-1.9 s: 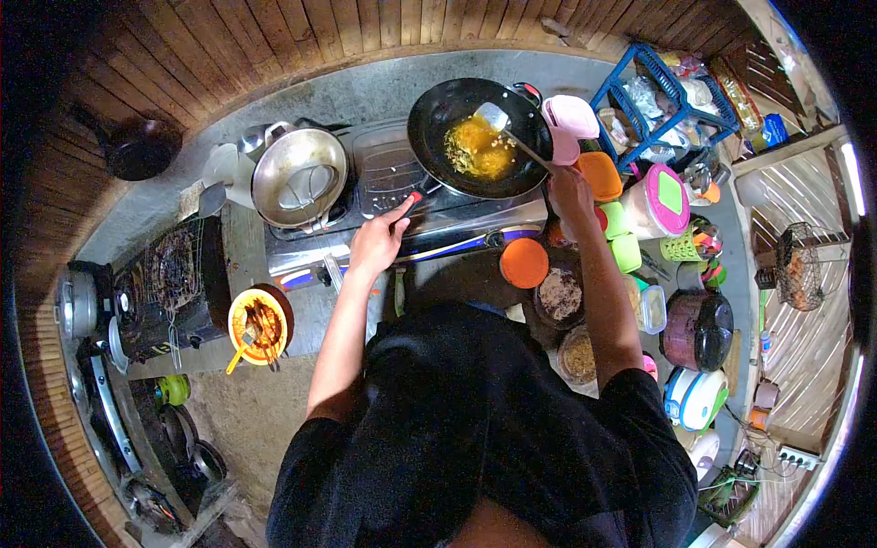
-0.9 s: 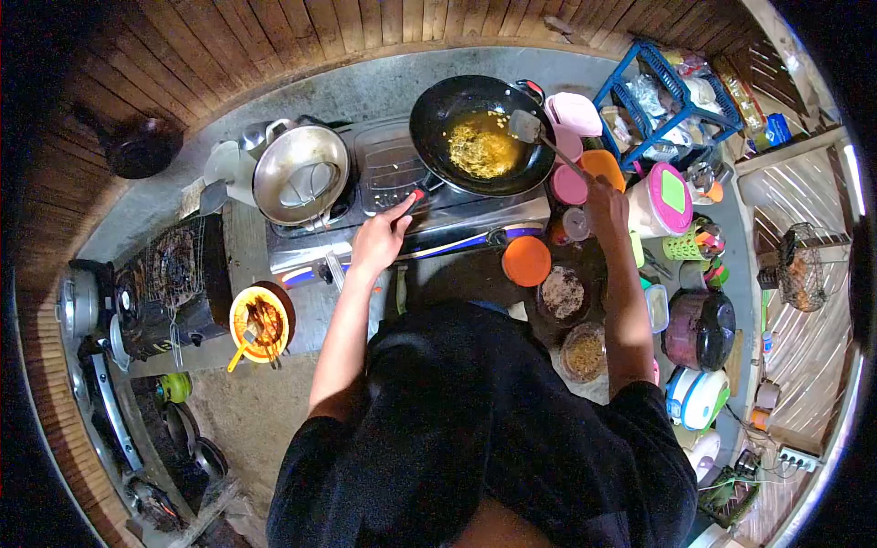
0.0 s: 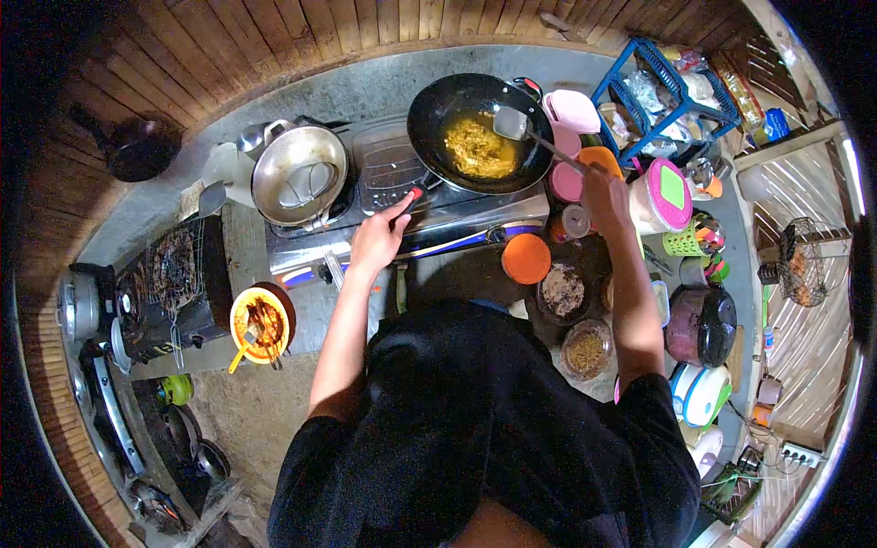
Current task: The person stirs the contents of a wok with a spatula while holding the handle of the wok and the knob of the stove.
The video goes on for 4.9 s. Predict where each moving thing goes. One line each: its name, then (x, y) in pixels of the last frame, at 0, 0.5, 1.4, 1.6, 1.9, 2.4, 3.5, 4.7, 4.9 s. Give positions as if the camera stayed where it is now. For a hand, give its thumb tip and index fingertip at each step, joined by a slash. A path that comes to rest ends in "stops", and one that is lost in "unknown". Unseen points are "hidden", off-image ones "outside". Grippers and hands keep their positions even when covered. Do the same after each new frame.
metal spatula: (544, 144) (537, 172) (529, 158) (511, 167) (499, 158) (526, 136) (549, 155) (519, 155) (504, 172)
right hand: (585, 175)/(578, 162) (584, 180)/(578, 175) (572, 186)/(566, 176) (556, 191)/(548, 179) (552, 185)/(546, 174) (564, 165)/(561, 153) (601, 179)/(592, 169) (563, 186)/(555, 175) (549, 199)/(542, 186)

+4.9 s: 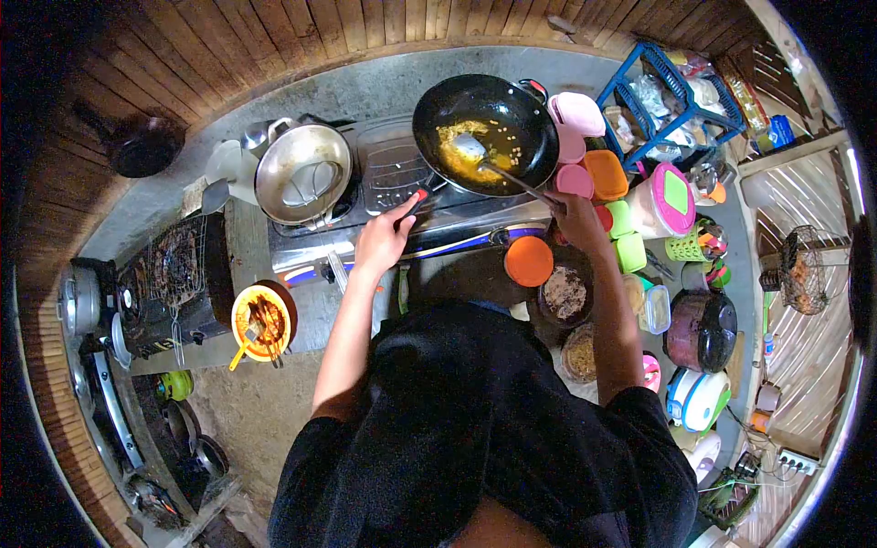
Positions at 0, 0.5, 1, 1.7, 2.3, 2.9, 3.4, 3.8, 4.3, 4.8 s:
metal spatula: (508, 175) (541, 142) (508, 152) (566, 147) (518, 183) (559, 139) (525, 176) (510, 128) (539, 161) (522, 153)
right hand: (554, 203)/(546, 189) (571, 185)/(569, 174) (549, 184)/(545, 173) (602, 199)/(601, 183) (561, 211)/(557, 200) (598, 178)/(593, 162) (575, 196)/(568, 189) (559, 172)/(548, 148) (577, 195)/(574, 186) (567, 181)/(560, 169)

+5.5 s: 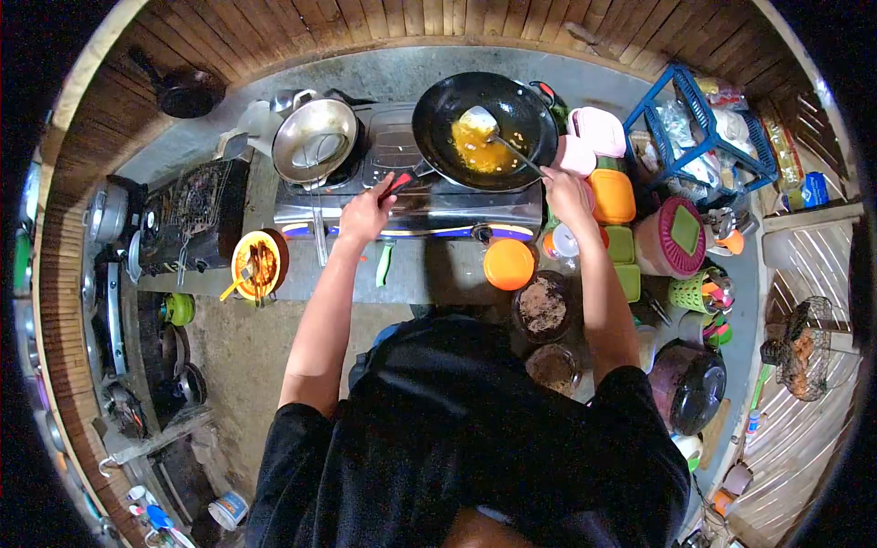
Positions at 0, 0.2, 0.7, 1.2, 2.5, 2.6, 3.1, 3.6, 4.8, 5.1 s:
metal spatula: (510, 148) (507, 163) (529, 187) (498, 163) (527, 124) (535, 126) (527, 164) (507, 154) (514, 151) (535, 164)
right hand: (547, 175)/(545, 168) (550, 188)/(544, 179) (581, 234)/(573, 209) (522, 204)/(524, 181) (562, 157)/(562, 148) (567, 164)/(566, 151) (554, 194)/(555, 194) (528, 201)/(529, 186) (526, 192)/(531, 183) (558, 197)/(563, 200)

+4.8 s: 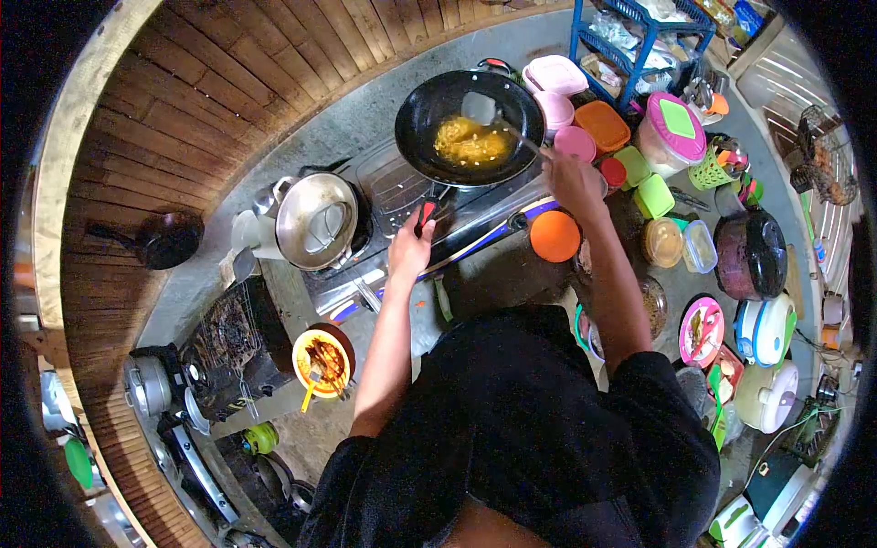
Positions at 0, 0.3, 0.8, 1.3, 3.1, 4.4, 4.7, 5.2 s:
metal spatula: (511, 130) (535, 132) (493, 157) (526, 106) (498, 163) (488, 125) (515, 99) (489, 150)
right hand: (543, 161)/(542, 151) (573, 150)/(577, 150) (538, 173)/(532, 166) (560, 133)/(557, 121) (550, 166)/(540, 163) (543, 138)/(536, 130) (553, 117)/(550, 109) (544, 151)/(537, 143)

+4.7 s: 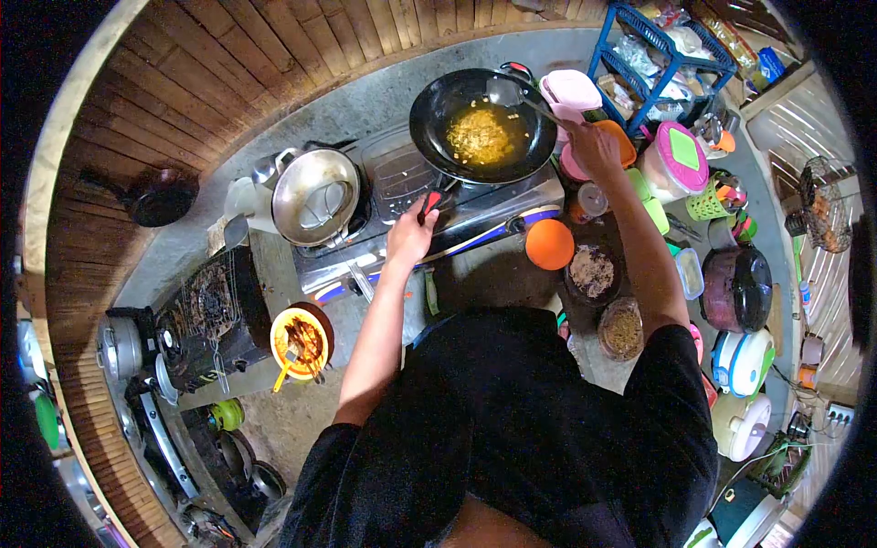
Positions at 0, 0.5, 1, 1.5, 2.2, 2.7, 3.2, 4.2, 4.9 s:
metal spatula: (534, 105) (501, 150) (547, 115) (513, 169) (543, 129) (499, 160) (548, 131) (525, 123) (496, 147)
right hand: (569, 128)/(567, 120) (555, 159)/(549, 151) (582, 147)/(581, 139) (553, 184)/(551, 181) (566, 162)/(569, 157) (540, 178)/(537, 170) (580, 153)/(579, 149) (565, 146)/(561, 139) (547, 159)/(540, 150)

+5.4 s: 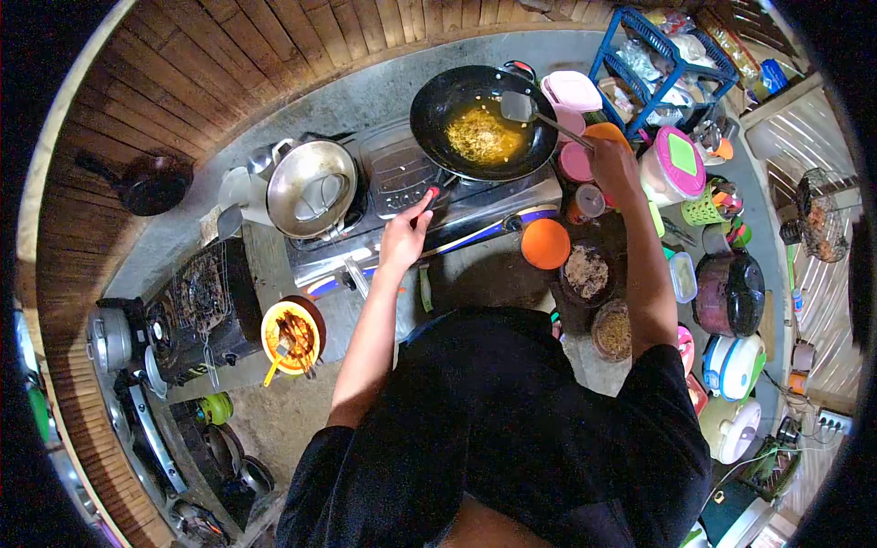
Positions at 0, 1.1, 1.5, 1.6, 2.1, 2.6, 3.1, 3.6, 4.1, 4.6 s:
metal spatula: (550, 122) (543, 119) (511, 154) (506, 155) (552, 118) (511, 164) (550, 127) (518, 165) (546, 108) (516, 145)
right hand: (588, 148)/(587, 144) (572, 152)/(571, 145) (555, 170)/(550, 164) (553, 170)/(546, 164) (579, 148)/(579, 145) (556, 178)/(550, 171) (587, 157)/(583, 146) (560, 175)/(553, 170) (579, 143)/(577, 136) (560, 163)/(556, 159)

